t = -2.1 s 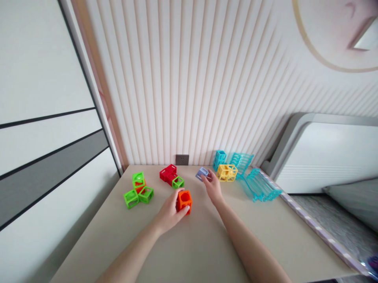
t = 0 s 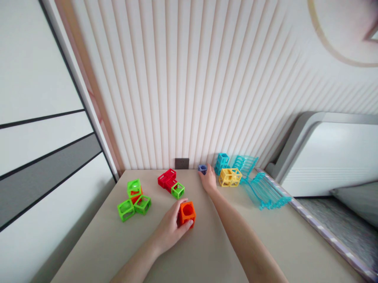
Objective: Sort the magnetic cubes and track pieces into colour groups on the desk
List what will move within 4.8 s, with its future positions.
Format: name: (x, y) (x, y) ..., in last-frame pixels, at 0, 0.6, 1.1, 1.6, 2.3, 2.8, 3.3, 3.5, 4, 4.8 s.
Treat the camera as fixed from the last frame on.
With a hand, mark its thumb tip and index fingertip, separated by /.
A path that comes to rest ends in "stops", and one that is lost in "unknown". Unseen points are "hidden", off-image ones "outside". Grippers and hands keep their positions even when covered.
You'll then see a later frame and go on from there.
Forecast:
orange two-cube stack: (187, 214) (187, 213) (187, 215) (189, 209) (200, 205) (245, 201) stops
green cube: (142, 204) (142, 204) (142, 204) (142, 204) (142, 204) (142, 204) (142, 204) (142, 204) (142, 204) (170, 201)
left hand: (189, 220)/(187, 201) (189, 221)/(188, 201) (190, 223)/(188, 202) (192, 220)/(189, 208) (192, 220)/(192, 200) (189, 217)/(192, 206) (181, 211)/(185, 203) (175, 206)/(180, 200) (131, 191)/(122, 179) (139, 190)/(141, 181)
right hand: (201, 172)/(206, 164) (200, 170)/(207, 162) (203, 183)/(205, 170) (197, 220)/(195, 207) (201, 215)/(203, 205) (240, 203)/(245, 199) (227, 212)/(230, 198) (189, 206)/(188, 191) (146, 213)/(144, 196) (172, 200)/(170, 194)

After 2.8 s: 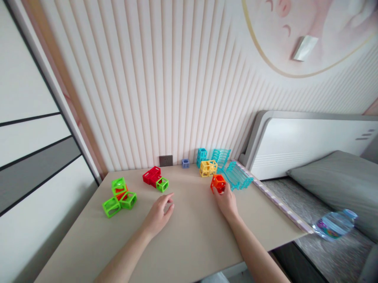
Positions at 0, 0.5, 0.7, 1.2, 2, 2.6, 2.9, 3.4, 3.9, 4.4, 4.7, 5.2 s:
green cube: (128, 200) (128, 200) (128, 200) (128, 200) (154, 193) (157, 194) (156, 183) (154, 183) (155, 185) (163, 194) (161, 195) (161, 196)
green cube: (162, 185) (162, 185) (162, 185) (162, 185) (162, 185) (162, 185) (164, 185) (177, 181) (179, 181) (175, 189) (174, 190) (173, 192)
left hand: (172, 204)/(174, 195) (164, 199)/(168, 193) (159, 196)/(164, 190) (115, 188)/(106, 177) (124, 187)/(125, 178) (159, 198)/(157, 184) (160, 185)/(154, 176) (160, 186)/(152, 177) (163, 188)/(154, 177) (169, 199)/(161, 184) (169, 199)/(163, 188) (168, 200)/(163, 189)
right hand: (215, 187)/(219, 184) (203, 194)/(205, 183) (172, 195)/(170, 182) (132, 206)/(129, 191) (156, 191)/(154, 187) (162, 191)/(161, 183) (163, 187)/(161, 176) (175, 181)/(179, 173) (181, 181)/(180, 179) (176, 187)/(174, 178) (173, 189)/(171, 180) (172, 191)/(169, 183)

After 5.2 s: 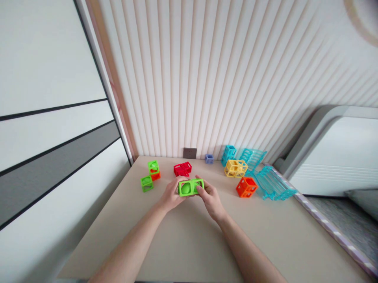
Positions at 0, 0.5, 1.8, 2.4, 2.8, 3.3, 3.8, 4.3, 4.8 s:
green cube: (185, 188) (173, 197) (175, 192) (180, 187) (180, 187) (186, 180) (190, 178) (190, 179) (202, 174)
green cube: (198, 186) (184, 197) (186, 197) (190, 193) (191, 194) (196, 190) (197, 188) (198, 188) (210, 184)
green cube: (146, 183) (146, 183) (156, 185) (153, 183) (161, 188) (159, 184) (153, 177) (144, 171) (183, 184)
green cube: (154, 167) (154, 167) (166, 171) (158, 170) (167, 174) (169, 176) stops
single orange cube: (155, 176) (155, 176) (161, 178) (160, 180) (169, 186) (168, 188) (158, 184) stops
left hand: (192, 194)/(188, 181) (179, 203)/(179, 186) (159, 190)/(156, 186) (148, 188)/(154, 177) (165, 193)/(161, 185) (168, 184)/(158, 186) (157, 178)/(153, 179) (151, 173)/(147, 173) (191, 188)/(183, 172)
right hand: (197, 186)/(194, 176) (183, 202)/(182, 190) (182, 198)/(182, 190) (187, 192)/(187, 185) (188, 192)/(187, 185) (195, 186)/(191, 182) (197, 183)/(193, 182) (198, 184)/(194, 181) (210, 176)/(205, 178)

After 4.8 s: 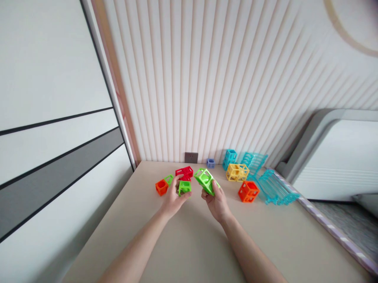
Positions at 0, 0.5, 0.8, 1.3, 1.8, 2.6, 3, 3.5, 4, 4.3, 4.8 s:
green cube: (203, 178) (190, 187) (191, 187) (182, 180) (159, 168) (159, 168) (173, 174) (180, 181) (183, 183) (184, 183) (187, 187)
green cube: (211, 187) (202, 191) (203, 191) (195, 182) (170, 165) (170, 163) (184, 169) (190, 173) (194, 177) (195, 177) (199, 183)
green cube: (185, 188) (186, 200) (187, 200) (181, 193) (162, 179) (164, 177) (178, 186) (187, 192) (189, 196) (188, 196) (191, 201)
green cube: (169, 181) (169, 181) (169, 181) (169, 181) (179, 180) (195, 178) (202, 183) (203, 182) (199, 187) (198, 189) (202, 195)
left hand: (193, 192)/(184, 176) (192, 195)/(188, 182) (189, 191)/(191, 185) (180, 184)/(182, 181) (159, 173)/(159, 170) (162, 173)/(157, 169) (174, 179)/(172, 176) (184, 183)/(184, 178) (187, 186)/(187, 179) (186, 187)/(188, 180) (190, 191)/(191, 182)
right hand: (211, 180)/(206, 181) (198, 188)/(198, 185) (197, 188)/(198, 184) (208, 184)/(200, 177) (169, 186)/(166, 176) (197, 176)/(198, 174) (209, 180)/(202, 180) (200, 188)/(208, 184) (196, 194)/(202, 183) (200, 189)/(200, 177) (200, 190)/(200, 180)

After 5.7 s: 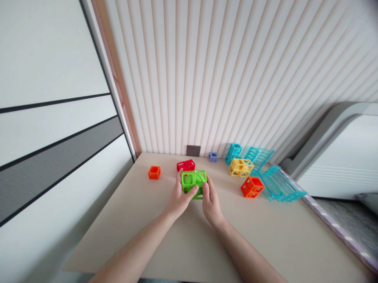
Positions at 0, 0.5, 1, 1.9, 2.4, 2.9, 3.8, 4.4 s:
orange two-cube stack: (252, 187) (252, 187) (252, 187) (253, 187) (258, 189) (267, 198) stops
green cube: (188, 179) (190, 183) (191, 182) (211, 181) (234, 171) (247, 176) stops
green cube: (201, 178) (202, 183) (204, 182) (226, 182) (248, 170) (262, 177) (262, 175) (260, 174)
green cube: (188, 190) (190, 194) (191, 197) (212, 192) (234, 179) (247, 184) stops
green cube: (200, 193) (200, 197) (202, 197) (224, 193) (246, 179) (260, 185) (259, 183) (258, 182)
left hand: (198, 186)/(186, 170) (199, 190)/(186, 169) (192, 184)/(187, 170) (212, 187)/(205, 175) (236, 178)/(228, 168) (249, 184)/(242, 171) (247, 182)/(243, 173) (246, 182)/(242, 173)
right hand: (205, 184)/(202, 173) (206, 184)/(205, 172) (206, 185)/(206, 172) (250, 187)/(254, 179) (257, 194)/(258, 185) (264, 201)/(271, 191) (265, 202)/(273, 191) (263, 198)/(274, 189)

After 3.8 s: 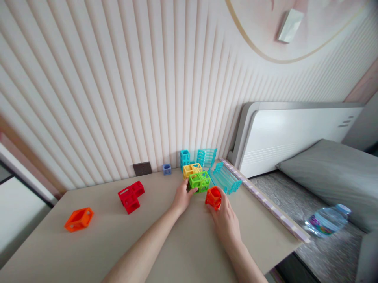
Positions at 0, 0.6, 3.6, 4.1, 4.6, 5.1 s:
green cube: (196, 188) (194, 189) (186, 191) stops
green cube: (204, 186) (202, 186) (196, 188) stops
red cube cluster: (129, 200) (129, 200) (129, 202) (129, 200) (123, 207) (119, 206)
single red cube: (138, 189) (138, 189) (137, 190) (143, 198) (144, 200) (154, 196)
left hand: (197, 187)/(193, 178) (195, 188)/(192, 178) (117, 206)/(117, 193) (126, 212)/(126, 197) (114, 217)/(120, 199) (109, 213)/(111, 197)

